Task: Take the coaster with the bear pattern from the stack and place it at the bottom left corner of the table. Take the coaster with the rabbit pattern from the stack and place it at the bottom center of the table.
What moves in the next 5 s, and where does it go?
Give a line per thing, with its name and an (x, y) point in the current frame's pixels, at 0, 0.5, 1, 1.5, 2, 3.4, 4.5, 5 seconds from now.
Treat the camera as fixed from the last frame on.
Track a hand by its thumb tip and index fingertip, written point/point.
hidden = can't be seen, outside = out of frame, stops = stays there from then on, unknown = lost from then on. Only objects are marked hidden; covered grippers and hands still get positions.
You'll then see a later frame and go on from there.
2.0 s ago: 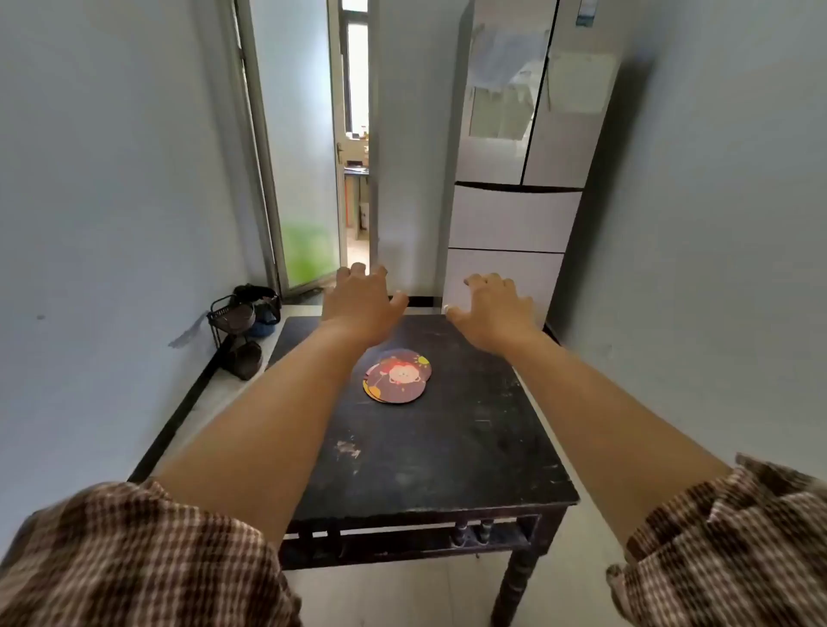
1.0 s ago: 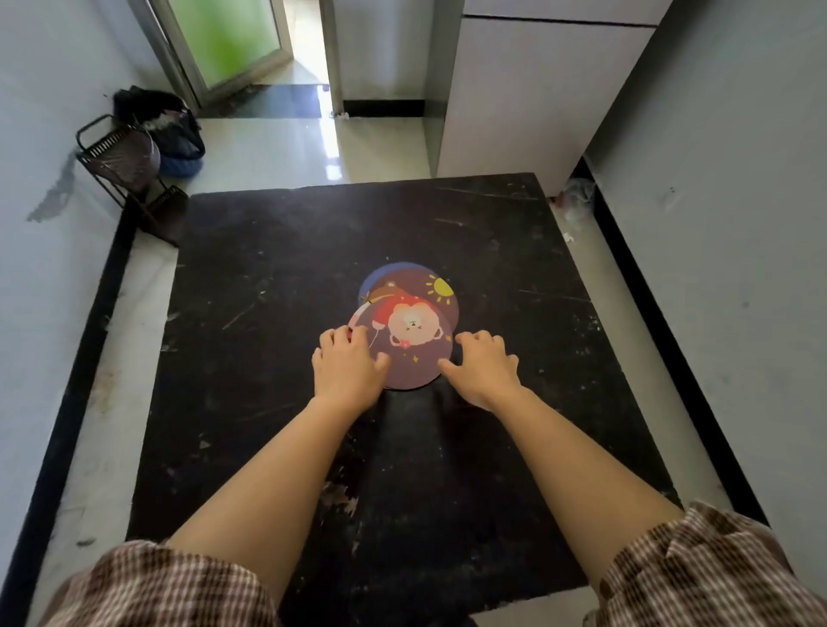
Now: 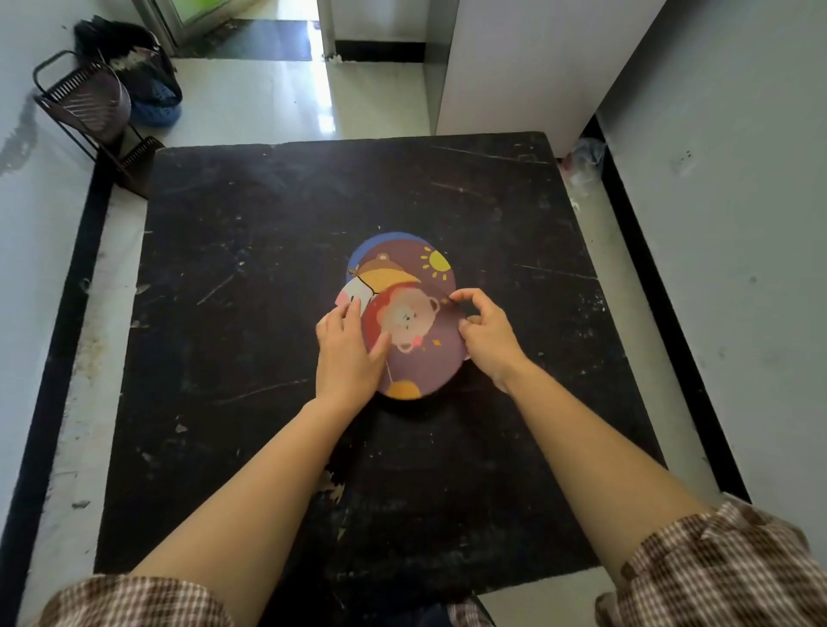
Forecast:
purple coaster with pink bear: (415, 340) (446, 461) (431, 502) (436, 524) stops
left hand: (386, 328)/(354, 294) (401, 449)/(401, 444) (388, 523)/(373, 502) (394, 554)/(372, 530) (394, 557)/(372, 538) (560, 447)/(530, 419) (560, 316)/(529, 312) (491, 310)/(456, 318)
right hand: (468, 325)/(449, 302) (461, 415)/(466, 404) (485, 488)/(478, 465) (489, 504)/(486, 484) (486, 511)/(486, 482) (610, 437)/(608, 410) (596, 290)/(580, 274) (511, 268)/(487, 253)

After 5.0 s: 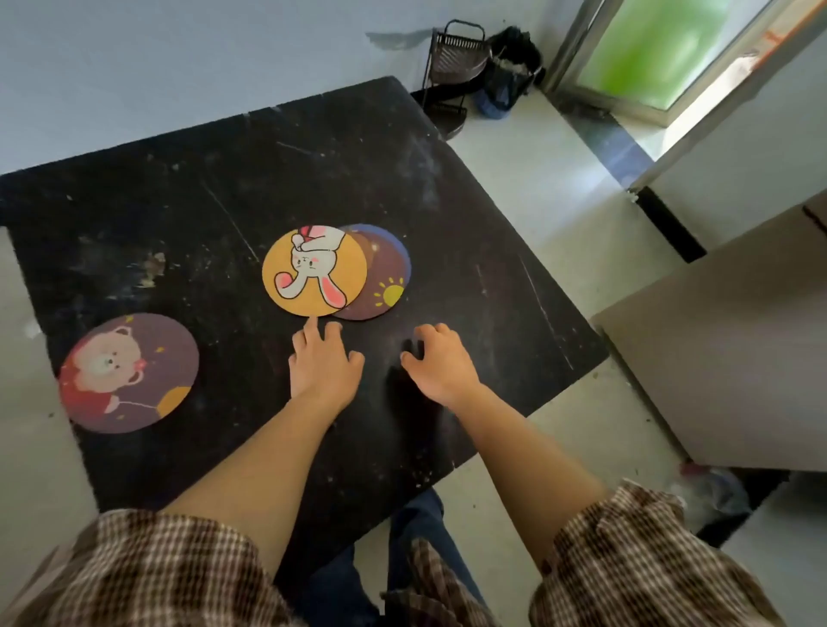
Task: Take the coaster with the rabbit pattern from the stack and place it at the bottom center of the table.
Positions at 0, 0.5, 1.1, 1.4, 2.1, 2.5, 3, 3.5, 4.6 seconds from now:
yellow rabbit coaster: (314, 270) (315, 270) (319, 279) (318, 277) (394, 295) (451, 381) (428, 414) stops
left hand: (352, 349)/(333, 322) (332, 278)/(308, 270) (322, 270)/(318, 219) (325, 246)/(320, 215) (351, 298)/(350, 292) (414, 390)/(399, 384) (401, 452)/(398, 453) (402, 454)/(380, 452) (435, 394)/(403, 377)
right hand: (403, 351)/(417, 329) (391, 287)/(390, 280) (359, 272)/(366, 260) (361, 273)/(367, 257) (427, 301)/(421, 288) (473, 354)/(457, 341) (465, 385)/(459, 368) (471, 385)/(464, 372) (483, 371)/(478, 354)

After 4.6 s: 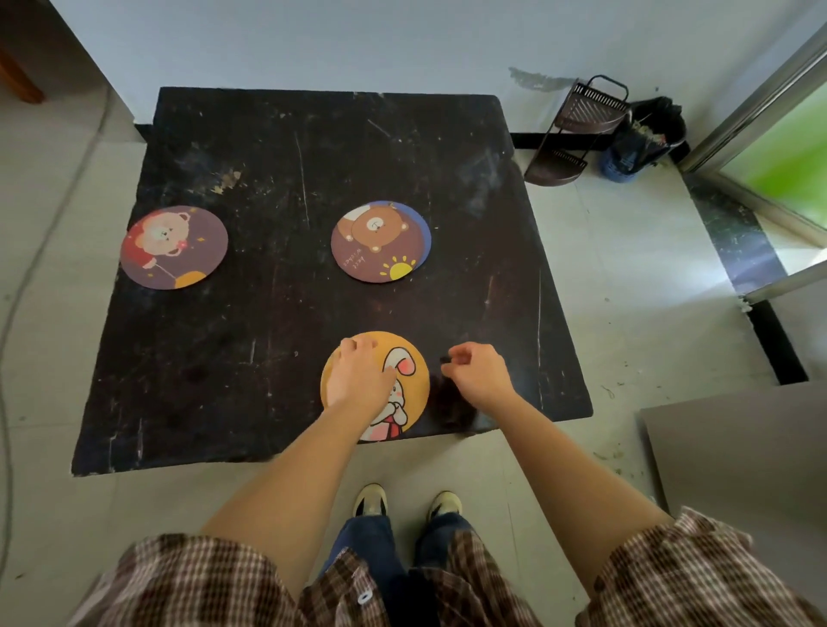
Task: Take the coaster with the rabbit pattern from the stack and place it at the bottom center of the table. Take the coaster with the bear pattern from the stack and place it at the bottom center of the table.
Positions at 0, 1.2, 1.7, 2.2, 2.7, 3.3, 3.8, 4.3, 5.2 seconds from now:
brown bear coaster with sun: (377, 243) (377, 243) (377, 243) (377, 243) (377, 243) (382, 236) (421, 211) (463, 191) (493, 204)
left hand: (389, 365)/(370, 340) (508, 269)/(483, 258) (468, 245)/(434, 241) (443, 226)/(414, 238) (412, 242)/(399, 285) (406, 247)/(387, 267) (425, 241)/(414, 251) (490, 206)/(479, 214) (497, 234)/(482, 252)
right hand: (443, 366)/(449, 352) (539, 255)/(530, 243) (481, 212)/(464, 202) (441, 200)/(413, 189) (393, 212)/(360, 199) (376, 222)/(355, 211) (413, 175)/(407, 177) (470, 166)/(464, 165) (488, 172)/(487, 173)

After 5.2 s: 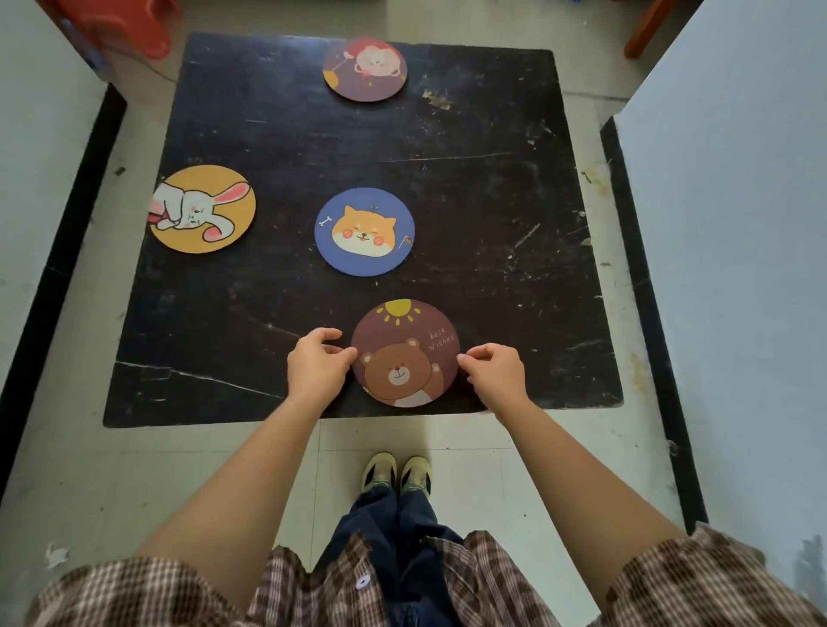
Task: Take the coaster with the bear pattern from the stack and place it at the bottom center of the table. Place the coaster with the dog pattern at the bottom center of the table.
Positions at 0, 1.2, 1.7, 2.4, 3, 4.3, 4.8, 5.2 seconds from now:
left hand: (354, 347)/(338, 330) (353, 364)/(339, 347) (353, 362)/(339, 344) (369, 353)/(358, 334) (520, 334)/(501, 320) (508, 254)/(470, 260) (460, 218)/(429, 239) (404, 236)/(374, 264)
right hand: (458, 354)/(461, 357) (446, 369)/(448, 372) (446, 371)/(445, 373) (447, 362)/(459, 363) (562, 341)/(567, 324) (522, 225)/(498, 202) (457, 195)/(426, 182) (403, 196)/(370, 182)

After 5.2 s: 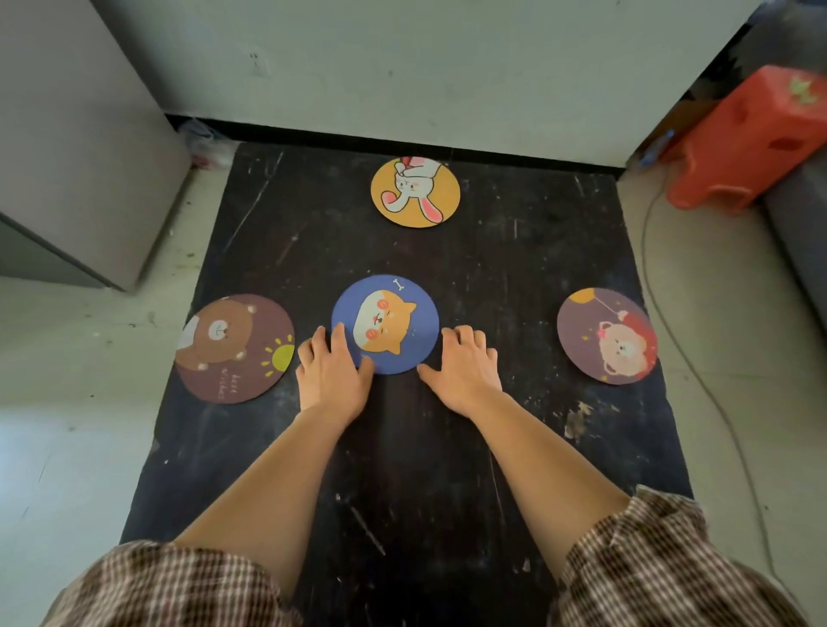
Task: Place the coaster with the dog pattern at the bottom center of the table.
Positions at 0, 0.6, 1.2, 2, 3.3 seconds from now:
blue dog coaster: (385, 323) (389, 333) (422, 390) (421, 562) (424, 559)
left hand: (366, 355)/(336, 321) (343, 322)/(327, 312) (394, 427)/(385, 426) (364, 591)/(356, 578) (365, 594)/(354, 579)
right hand: (421, 360)/(444, 327) (419, 340)/(430, 323) (462, 424)/(462, 414) (482, 579)/(482, 573) (474, 591)/(489, 582)

